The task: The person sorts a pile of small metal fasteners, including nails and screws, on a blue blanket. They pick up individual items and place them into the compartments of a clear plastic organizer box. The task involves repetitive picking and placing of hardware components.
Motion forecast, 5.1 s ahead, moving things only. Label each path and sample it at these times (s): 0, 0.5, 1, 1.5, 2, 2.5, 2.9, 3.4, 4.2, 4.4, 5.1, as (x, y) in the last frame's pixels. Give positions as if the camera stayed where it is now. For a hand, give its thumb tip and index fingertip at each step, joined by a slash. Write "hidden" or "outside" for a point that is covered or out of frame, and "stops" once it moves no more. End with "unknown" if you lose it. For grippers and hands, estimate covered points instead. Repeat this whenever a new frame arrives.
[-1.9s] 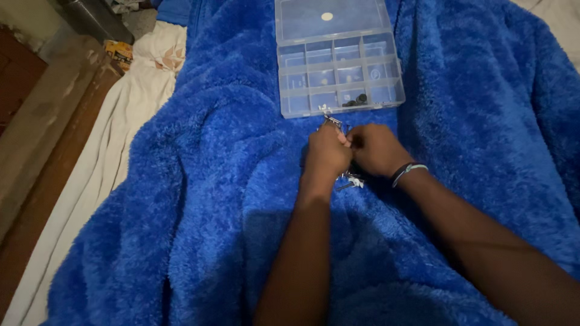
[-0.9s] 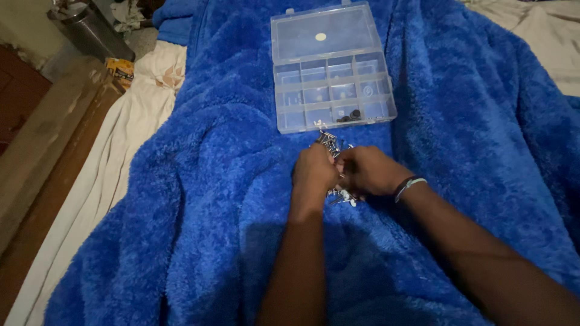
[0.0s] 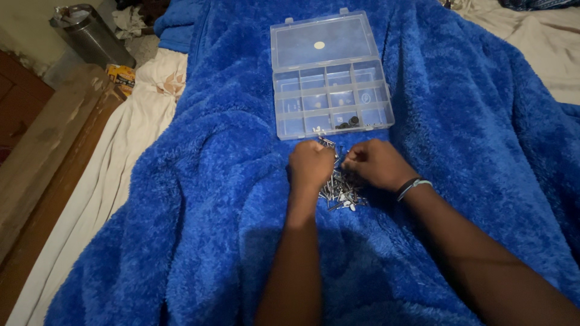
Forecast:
small white fastener: hidden (338, 172) (332, 156) (335, 151) (339, 153) (340, 147) (328, 146) hidden hidden hidden hidden
left hand: (326, 152)/(326, 158) (319, 148)/(327, 152) (326, 152)/(332, 144) (331, 148)/(334, 143) (337, 148)/(338, 147) (339, 148)/(340, 153) (316, 146)/(315, 148) (325, 158)/(321, 158) (326, 158)/(328, 158) stops
right hand: (345, 165)/(350, 166) (340, 173)/(353, 173) (338, 156)/(334, 159) (340, 151)/(341, 159) (340, 152)/(344, 163) (345, 143)/(346, 161) (330, 143)/(333, 155) (348, 179)/(347, 185) (351, 187)/(340, 169) (347, 185)/(338, 177) (348, 181)/(338, 177)

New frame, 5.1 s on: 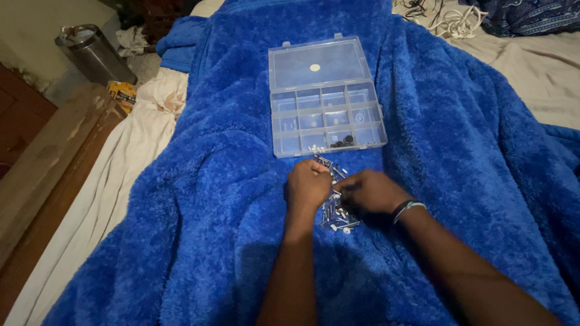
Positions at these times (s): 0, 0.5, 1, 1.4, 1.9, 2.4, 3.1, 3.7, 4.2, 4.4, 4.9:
small white fastener: hidden hidden hidden hidden (348, 197) (340, 174) stops
right hand: (345, 197)/(335, 192) (342, 204)/(328, 197) (348, 196)/(343, 196) (348, 185)/(349, 183) (349, 199)/(353, 196) (338, 179)/(344, 181) (338, 175)/(341, 175) (338, 173)/(341, 176) (339, 176)/(341, 177) stops

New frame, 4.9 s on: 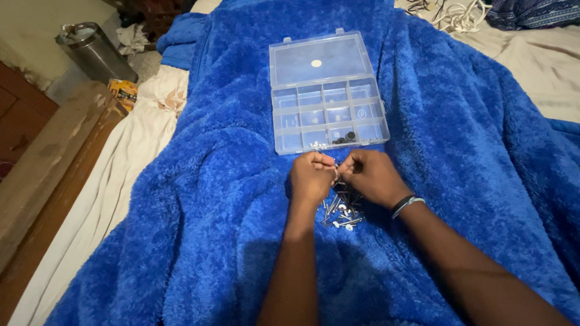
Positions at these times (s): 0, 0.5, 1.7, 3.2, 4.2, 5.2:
right hand: (343, 174)/(345, 173) (339, 177)/(333, 171) (339, 181)/(335, 175) (339, 174)/(340, 181) stops

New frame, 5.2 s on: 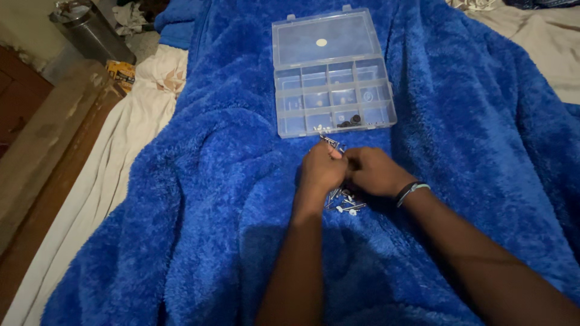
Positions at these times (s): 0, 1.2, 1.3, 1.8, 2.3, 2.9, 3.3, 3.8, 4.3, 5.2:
pile of metal nails and screws: (343, 195) (343, 195) (343, 195) (343, 195) (343, 195) (333, 181) (327, 181) (331, 179) stops
small white fastener: (346, 160) (333, 132) (326, 121) hidden hidden hidden hidden hidden hidden hidden
left hand: (343, 158)/(337, 159) (337, 163)/(327, 163) (337, 163)/(327, 165) (322, 158)/(319, 155) (324, 148)/(321, 154) (311, 139)/(316, 143) stops
right hand: (346, 172)/(344, 167) (335, 135)/(335, 134) (329, 119)/(328, 118) (355, 170)/(354, 170) (352, 169)/(347, 163) (345, 194)/(336, 182) (342, 202)/(335, 209) (344, 200)/(329, 186) (342, 178)/(332, 148) (345, 189)/(328, 166)

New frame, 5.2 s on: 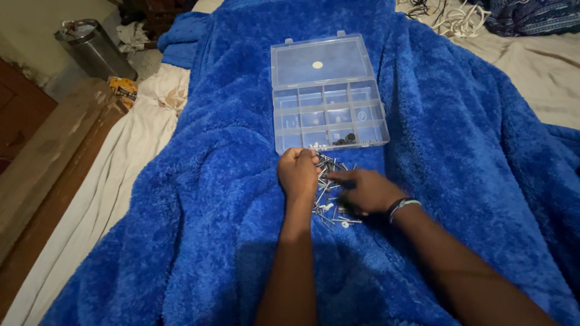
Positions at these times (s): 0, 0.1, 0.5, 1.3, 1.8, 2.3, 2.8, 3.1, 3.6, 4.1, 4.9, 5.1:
small metal screw: hidden hidden hidden hidden hidden hidden hidden hidden (339, 178) (340, 175) (330, 173) (330, 169)
left hand: (306, 150)/(313, 153) (306, 150)/(313, 153) (302, 148)/(308, 149) (276, 141)/(283, 139) (279, 142)/(284, 139) (280, 143)/(286, 140) (282, 145)/(288, 141) (283, 144)/(289, 142) (317, 153)/(321, 152) (310, 149)/(315, 150) (316, 151)/(319, 152) (320, 155)/(322, 156)
right hand: (343, 201)/(326, 179) (347, 198)/(331, 174) (338, 208)/(321, 196) (348, 199)/(335, 182) (355, 195)/(343, 186) (341, 208)/(324, 190) (353, 186)/(350, 173) (349, 189)/(348, 190) (341, 177)/(345, 175) (339, 176)/(343, 173) (333, 173)/(332, 173) (332, 172)/(331, 173)

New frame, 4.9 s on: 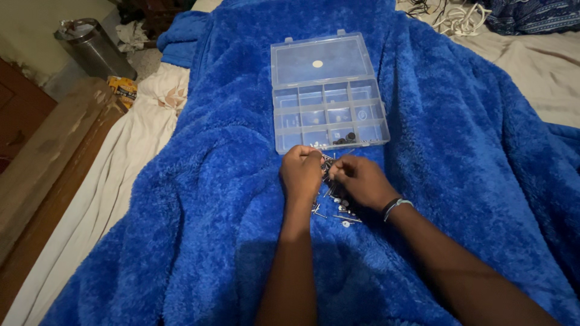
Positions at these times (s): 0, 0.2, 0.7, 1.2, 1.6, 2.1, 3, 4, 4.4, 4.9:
small metal screw: (331, 174) (330, 170) (333, 162) (333, 161) (330, 162) (328, 161) (329, 165) (328, 174) (330, 174) (330, 179)
left hand: (316, 152)/(319, 153) (321, 155)/(322, 157) (332, 165)/(329, 162) (334, 162)/(328, 158) (328, 163)/(326, 159) (320, 162)/(323, 159) (315, 156)/(316, 154) stops

